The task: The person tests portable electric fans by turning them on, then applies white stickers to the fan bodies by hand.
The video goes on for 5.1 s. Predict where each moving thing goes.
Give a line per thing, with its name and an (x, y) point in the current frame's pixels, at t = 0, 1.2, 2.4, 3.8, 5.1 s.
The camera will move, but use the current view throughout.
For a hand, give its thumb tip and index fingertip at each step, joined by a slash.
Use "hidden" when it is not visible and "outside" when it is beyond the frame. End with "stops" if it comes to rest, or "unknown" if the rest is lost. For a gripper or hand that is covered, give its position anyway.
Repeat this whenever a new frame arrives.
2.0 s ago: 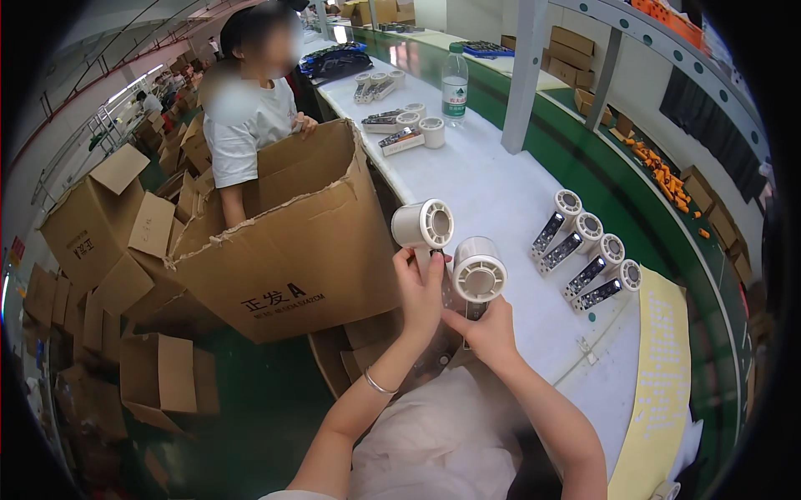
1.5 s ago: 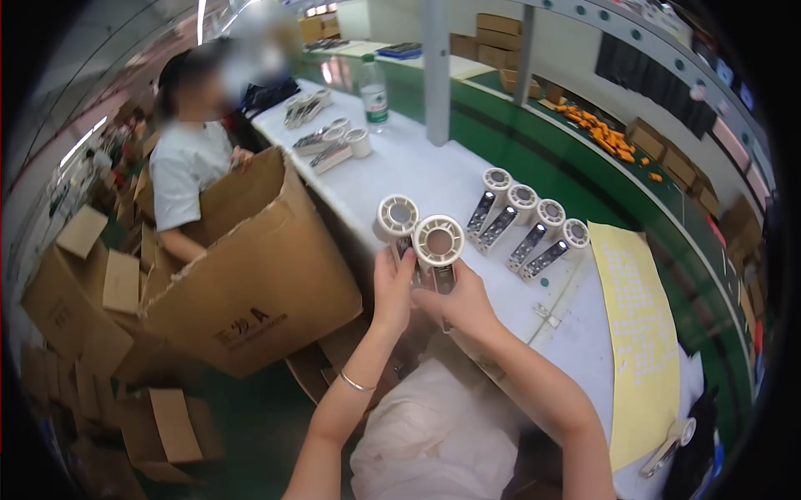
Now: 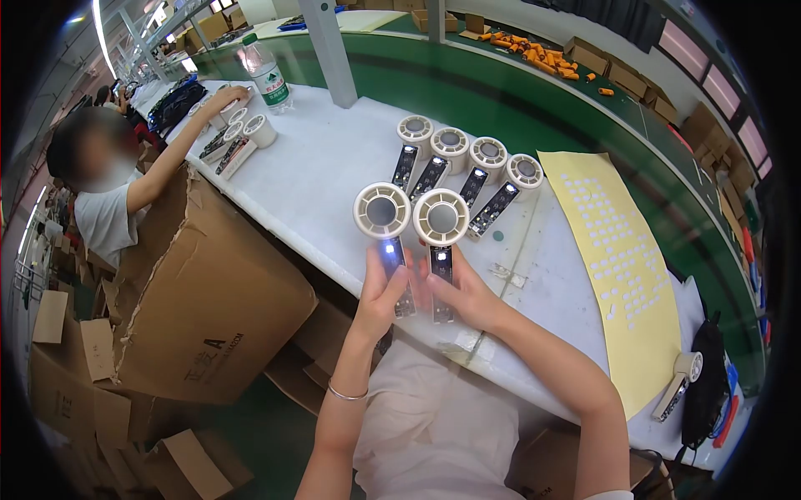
left hand: (400, 264)/(401, 258) (385, 255)/(395, 244) (384, 256)/(391, 247) (392, 265)/(398, 249) (396, 266)/(396, 254)
right hand: (428, 279)/(422, 241) (431, 263)/(425, 258) stops

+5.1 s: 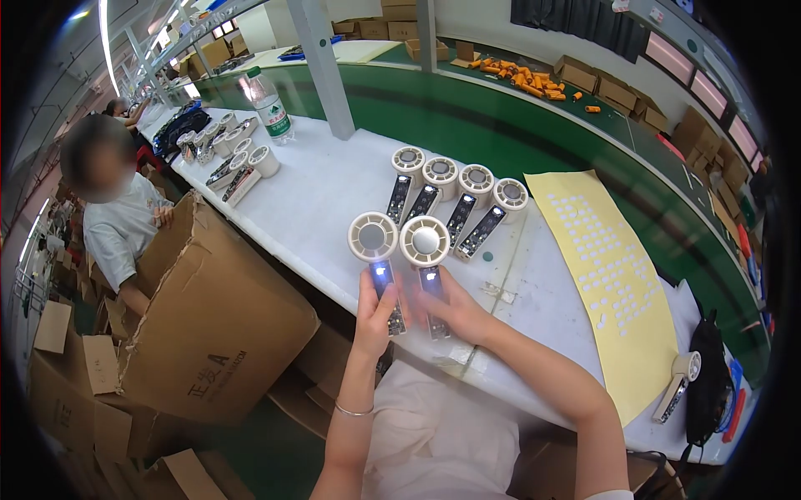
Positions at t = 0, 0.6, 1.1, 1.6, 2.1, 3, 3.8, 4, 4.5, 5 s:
white handheld fan: (378, 262) (407, 265) (403, 268) (410, 266) (394, 265) (367, 166) (371, 173) stops
white handheld fan: (428, 266) (447, 242) (445, 243) (444, 241) (446, 244) (539, 243) (530, 234) stops
white handheld fan: (252, 171) (252, 171) (252, 171) (252, 171) (252, 171) (252, 171) (252, 171) (257, 172) (280, 223) (320, 254)
left hand: (391, 285)/(391, 275) (416, 298)/(392, 263) (413, 298)/(399, 267) (419, 300)/(402, 264) (406, 296)/(399, 268) (383, 193)/(381, 187) (243, 182)/(222, 175) (239, 193)/(236, 193) (274, 257)/(266, 257) (325, 314)/(296, 283)
right hand: (417, 294)/(415, 275) (402, 283)/(432, 247) (411, 281)/(425, 249) (406, 280)/(423, 247) (425, 272)/(428, 261) (511, 253)/(517, 259) (508, 269)/(520, 293) (454, 289)/(464, 309) (324, 310)/(328, 297) (310, 270)/(309, 271)

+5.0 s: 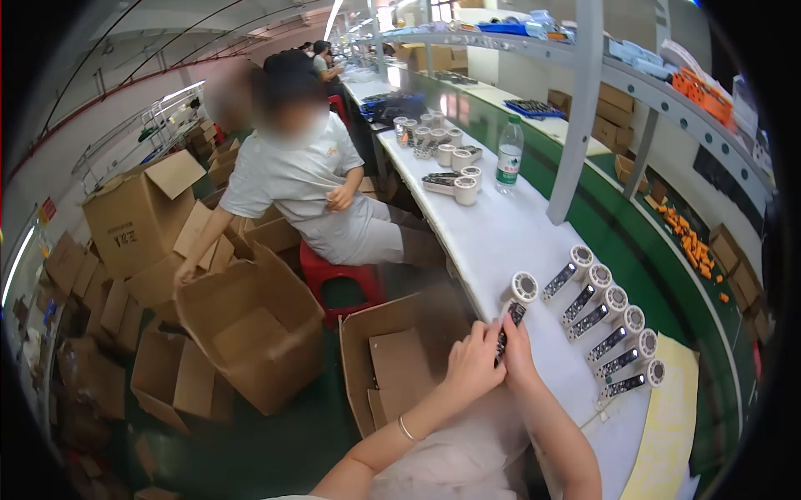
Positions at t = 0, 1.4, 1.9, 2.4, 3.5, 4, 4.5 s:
white handheld fan: (516, 309) (521, 315) (521, 306) (499, 340) (514, 416) (522, 421) (548, 386)
white handheld fan: (458, 176) (461, 176) (459, 214) (443, 301) (479, 378) (491, 379) (503, 376)
left hand: (502, 356)/(498, 321) (443, 190)/(448, 180) (453, 230)/(447, 221) (454, 301)/(456, 306) (467, 406)/(500, 375) (495, 422)/(514, 373) (511, 383)/(515, 388)
right hand: (506, 317)/(499, 315) (507, 319)/(516, 309) (513, 319)/(522, 308) (498, 363)/(501, 347) (525, 460)/(518, 417) (518, 459)/(526, 434) (566, 400)/(544, 415)

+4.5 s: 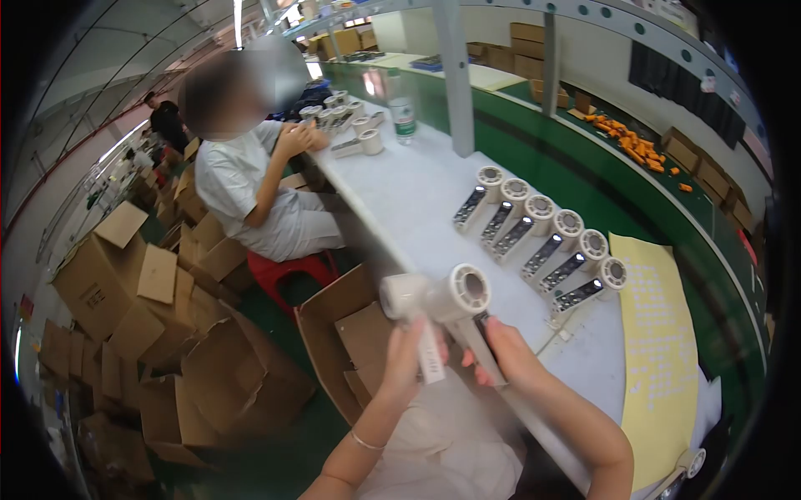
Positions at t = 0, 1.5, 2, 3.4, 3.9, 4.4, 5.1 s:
white handheld fan: (468, 312) (473, 313) (473, 314) (483, 299) stops
white handheld fan: (413, 312) (426, 299) (427, 299) (411, 296) (421, 297) (411, 301) (404, 305)
left hand: (420, 317)/(432, 323) (440, 328)/(418, 290) (439, 326)/(420, 291) (427, 324)/(407, 290) (436, 326)/(416, 289) (415, 327)/(423, 305) (409, 329)/(405, 301)
right hand: (485, 322)/(470, 345) (472, 342)/(466, 319) (471, 343)/(466, 319) (456, 357)/(475, 311) (476, 332)/(475, 309) (489, 318)/(478, 319) (494, 320)/(481, 322)

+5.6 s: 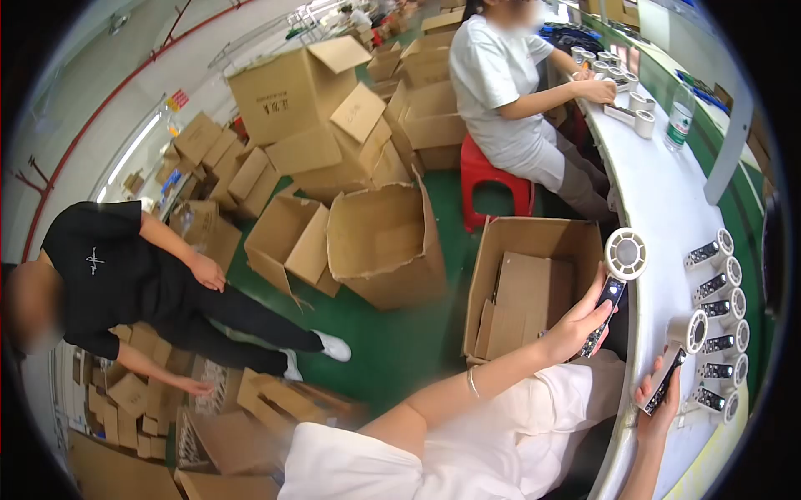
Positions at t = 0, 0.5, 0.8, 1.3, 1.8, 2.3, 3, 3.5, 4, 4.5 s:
white handheld fan: (617, 278) (602, 274) (578, 267) (586, 270) (615, 296) (595, 313) (608, 313) (658, 317) (662, 327) (686, 321)
left hand: (608, 304)/(602, 263) (572, 308)/(562, 268) (538, 309)/(532, 271) (547, 314)/(537, 273) (585, 322)/(581, 283) (585, 328)/(590, 297) (613, 334)/(613, 298) (662, 337)/(669, 314) (661, 349)/(667, 312) (659, 343)/(647, 296)
right hand: (679, 367)/(668, 349) (670, 369)/(662, 347) (668, 370)/(663, 350) (669, 371)/(665, 350) (669, 368)/(663, 348) (662, 371)/(649, 360) (671, 368)/(661, 360) (675, 367)/(666, 358) (677, 369)/(663, 365) (674, 363)/(660, 357)

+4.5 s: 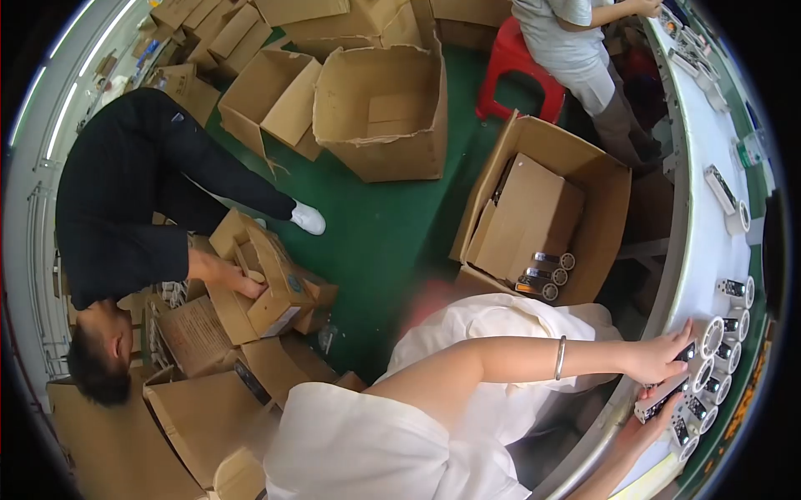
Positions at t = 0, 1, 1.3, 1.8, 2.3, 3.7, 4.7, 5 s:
white handheld fan: (730, 204) (730, 204) (730, 204) (730, 204) (730, 204) (732, 224) (740, 248) (740, 250)
left hand: (680, 364)/(688, 306) (697, 306)/(684, 324) (678, 368)/(686, 297) (684, 358)/(687, 285) (692, 329)/(698, 280) (723, 234)/(719, 223) (739, 276)/(738, 270) (740, 283)/(743, 266)
right hand: (680, 392)/(670, 374) (677, 387)/(670, 369) (674, 393)/(670, 373) (676, 384)/(674, 377) (674, 385)/(675, 376) (671, 396)/(672, 394) stops

